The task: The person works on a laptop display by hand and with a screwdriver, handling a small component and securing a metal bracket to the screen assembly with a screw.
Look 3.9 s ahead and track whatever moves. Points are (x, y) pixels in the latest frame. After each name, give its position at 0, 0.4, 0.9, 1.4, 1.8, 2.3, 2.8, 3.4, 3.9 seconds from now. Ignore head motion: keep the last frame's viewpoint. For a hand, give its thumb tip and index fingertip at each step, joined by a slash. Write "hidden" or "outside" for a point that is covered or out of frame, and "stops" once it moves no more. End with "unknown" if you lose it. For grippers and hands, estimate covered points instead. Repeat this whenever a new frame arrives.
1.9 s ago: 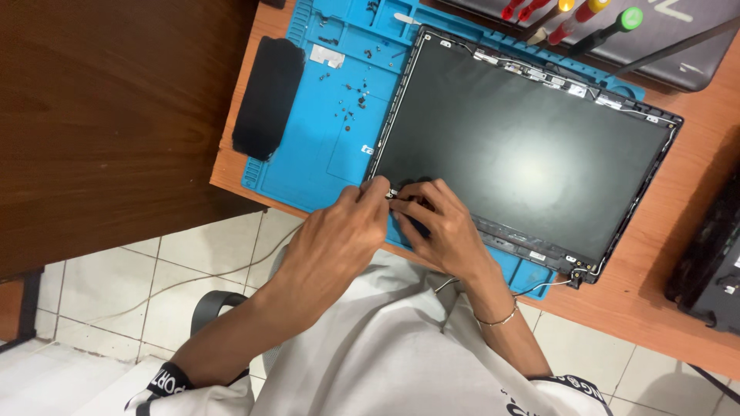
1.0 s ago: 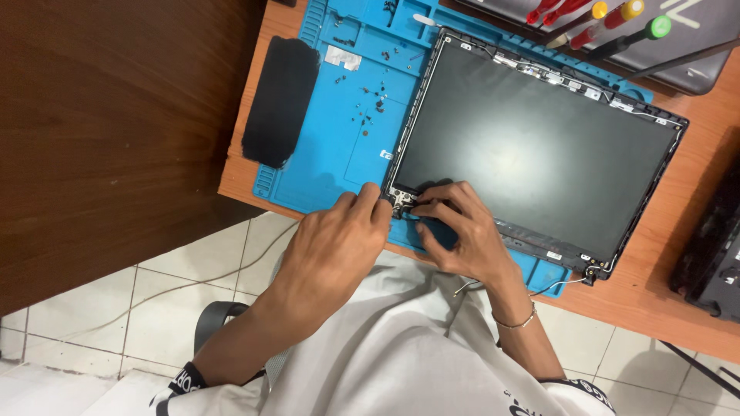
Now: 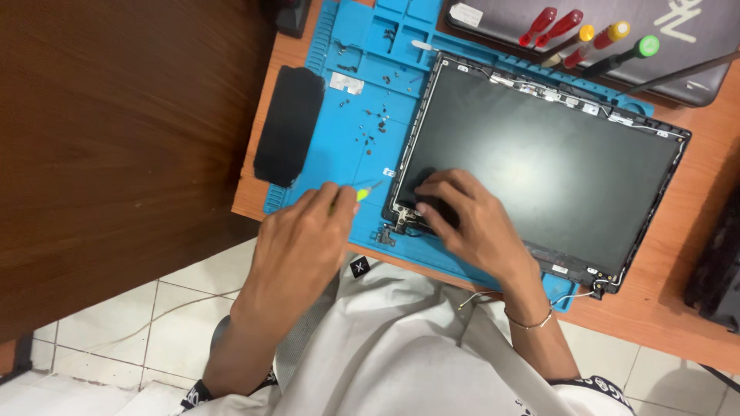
neon yellow-green screwdriver: (360, 195) (332, 167) (330, 158) (322, 155) (331, 132) (343, 120) (345, 125) stops
left hand: (351, 211)/(341, 211) (325, 181)/(312, 186) (321, 170)/(309, 174) (312, 164)/(300, 170) (321, 143)/(313, 146) (335, 130)/(325, 131) (333, 132)/(323, 139) stops
right hand: (420, 208)/(421, 192) (397, 175)/(396, 153) (397, 167)/(394, 146) (402, 150)/(402, 126) (393, 129)/(392, 112) (392, 129)/(391, 112) stops

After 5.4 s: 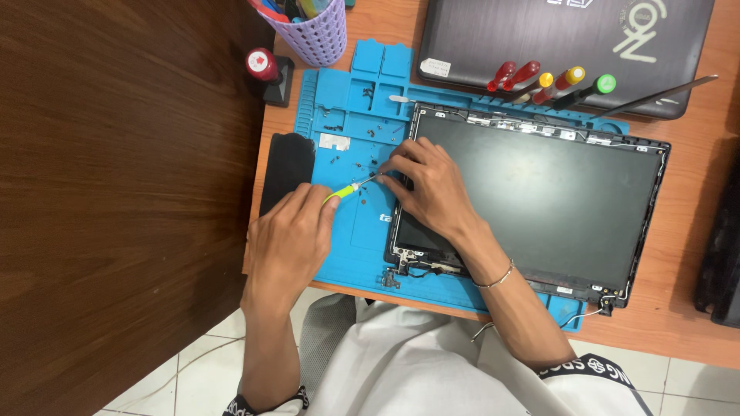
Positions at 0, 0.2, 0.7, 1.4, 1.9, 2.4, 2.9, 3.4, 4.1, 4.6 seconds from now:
neon yellow-green screwdriver: (343, 192) (345, 190) (367, 139) (419, 101) hidden hidden hidden hidden hidden hidden
left hand: (333, 200)/(324, 208) (336, 201)/(327, 198) (371, 142)/(358, 137) (421, 98)/(405, 94) (430, 99)/(426, 82) (434, 106)/(413, 92) (413, 106)/(420, 95) (418, 104)/(414, 95) (403, 104)/(402, 98) (397, 106)/(395, 102)
right hand: (384, 183)/(386, 174) (385, 184)/(385, 174) (426, 151)/(433, 133) (432, 140)/(435, 117) (433, 140)/(435, 116) (434, 152)/(435, 131) stops

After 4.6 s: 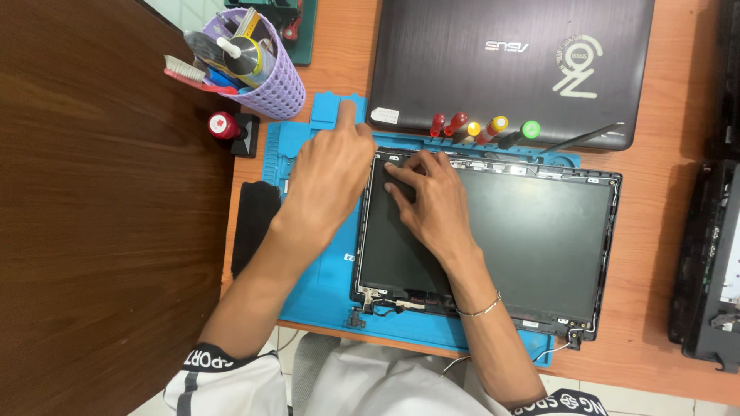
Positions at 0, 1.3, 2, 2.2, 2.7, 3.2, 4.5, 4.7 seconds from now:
laptop display assembly: (486, 240) (486, 240) (486, 240) (486, 240) (486, 240) (486, 240) (463, 231) (460, 228)
neon yellow-green screwdriver: hidden hidden (354, 152) (330, 162) (300, 211) (286, 239) (360, 226) (360, 227)
left hand: (347, 149)/(345, 146) (367, 149)/(366, 145) (353, 146)/(334, 146) (326, 159)/(310, 163) (298, 211)/(287, 210) (285, 239)/(276, 246) (349, 240)/(348, 241) (352, 238)/(350, 245)
right hand: (391, 189)/(389, 167) (389, 189)/(389, 169) (394, 179)/(392, 168) (394, 177)/(393, 169) (356, 187)/(375, 191) (369, 210)/(375, 206) (586, 248)/(607, 223) (583, 244)/(602, 220)

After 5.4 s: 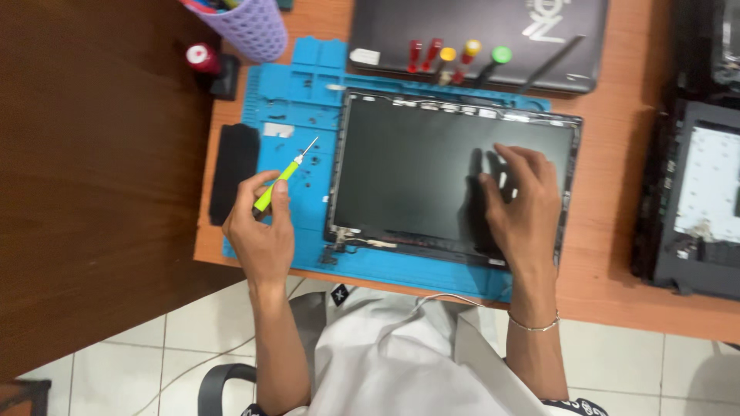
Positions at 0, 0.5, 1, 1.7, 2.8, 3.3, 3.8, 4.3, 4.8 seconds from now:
neon yellow-green screwdriver: (282, 178) (258, 166) (269, 157) (278, 159) (420, 193) (518, 240) (525, 240) (544, 255) hidden
left hand: (282, 182)/(275, 176) (247, 171)/(249, 164) (258, 156)/(261, 155) (264, 158)/(269, 158) (411, 186)/(406, 183) (539, 245)/(525, 239) (544, 244)/(527, 240) (557, 259)/(543, 253) (548, 252)/(529, 250)
right hand: (484, 179)/(497, 150) (358, 158)/(354, 135) (350, 151)/(348, 131) (351, 158)/(349, 136) (465, 199)/(468, 181) (552, 230)/(564, 208) (539, 235)/(562, 201) (543, 230)/(570, 193) (534, 237)/(558, 206)

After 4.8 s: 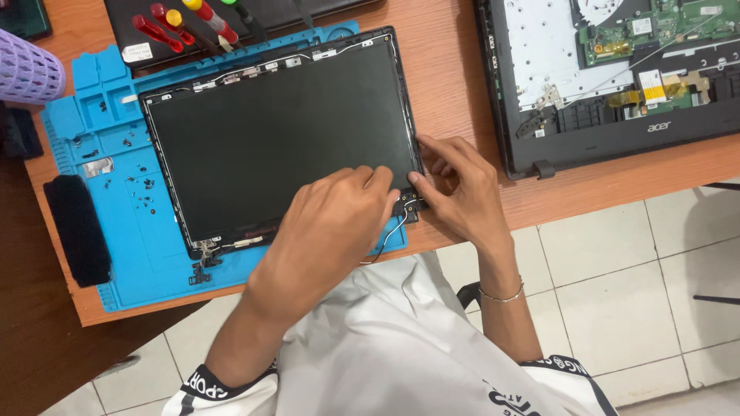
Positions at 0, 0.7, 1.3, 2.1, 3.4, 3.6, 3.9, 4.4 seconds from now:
left hand: (392, 198)/(371, 203) (372, 216)/(384, 196) (377, 214)/(378, 205) (383, 221)/(395, 206) (383, 210)/(385, 204) (389, 210)/(401, 191) (378, 219)/(389, 202) (381, 214)/(390, 196)

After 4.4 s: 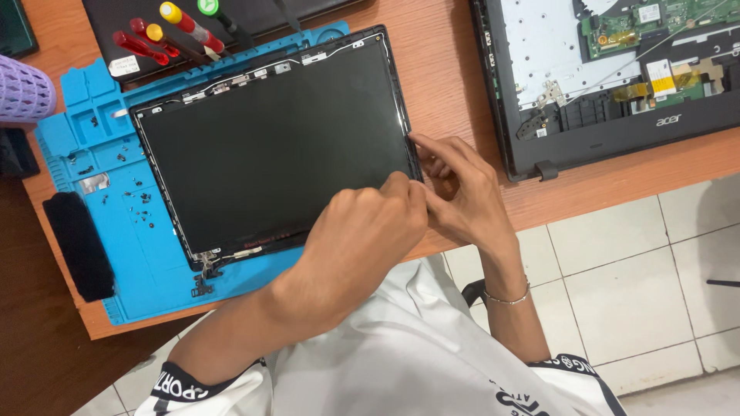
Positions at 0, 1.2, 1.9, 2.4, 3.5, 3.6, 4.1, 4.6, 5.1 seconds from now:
left hand: (375, 221)/(384, 203) (379, 214)/(378, 207) (367, 218)/(365, 215) (385, 218)/(383, 215) (392, 215)/(393, 208) (379, 214)/(372, 214) (377, 217)/(368, 212) (372, 218)/(368, 209) (377, 223)/(378, 210)

